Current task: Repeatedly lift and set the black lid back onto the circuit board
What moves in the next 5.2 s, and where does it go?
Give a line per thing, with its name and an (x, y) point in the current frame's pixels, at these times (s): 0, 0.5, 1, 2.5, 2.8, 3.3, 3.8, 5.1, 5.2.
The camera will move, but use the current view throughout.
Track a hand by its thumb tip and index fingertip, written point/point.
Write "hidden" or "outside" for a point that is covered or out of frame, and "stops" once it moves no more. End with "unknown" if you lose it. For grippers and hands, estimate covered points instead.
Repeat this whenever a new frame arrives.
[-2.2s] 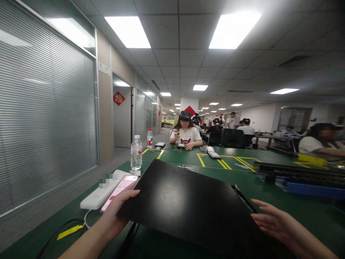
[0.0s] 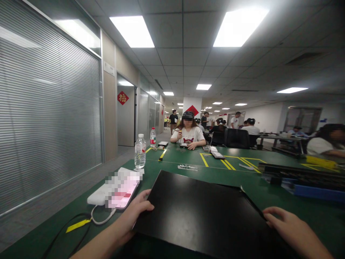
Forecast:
left hand: (154, 207)/(157, 189) (156, 196)/(158, 186) (154, 203)/(161, 187) (158, 199)/(156, 190) (155, 205)/(156, 196) (155, 209)/(156, 200) (153, 211)/(155, 201) outside/(166, 241) outside/(166, 241)

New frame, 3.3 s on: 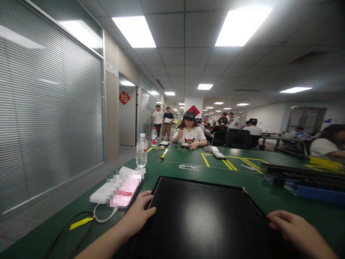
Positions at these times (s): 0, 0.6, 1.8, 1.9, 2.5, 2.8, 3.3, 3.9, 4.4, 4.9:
left hand: (157, 208)/(157, 199) (155, 210)/(157, 200) outside/(168, 240) outside/(169, 240) outside/(168, 244) outside/(168, 244) outside/(168, 244) (152, 249)/(166, 234) (147, 209)/(151, 206) (144, 208)/(152, 206)

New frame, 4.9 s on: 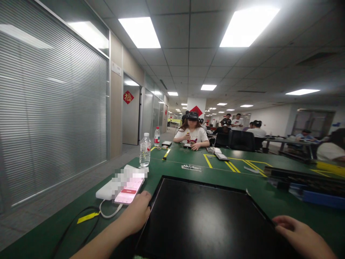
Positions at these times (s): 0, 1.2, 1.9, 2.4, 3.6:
flat black lid: (206, 220) (205, 209) (205, 207) (206, 211) (206, 211)
left hand: (147, 206)/(155, 205) (154, 191)/(154, 186) (162, 192)/(159, 186) (158, 206)/(165, 196) (168, 200)/(166, 192)

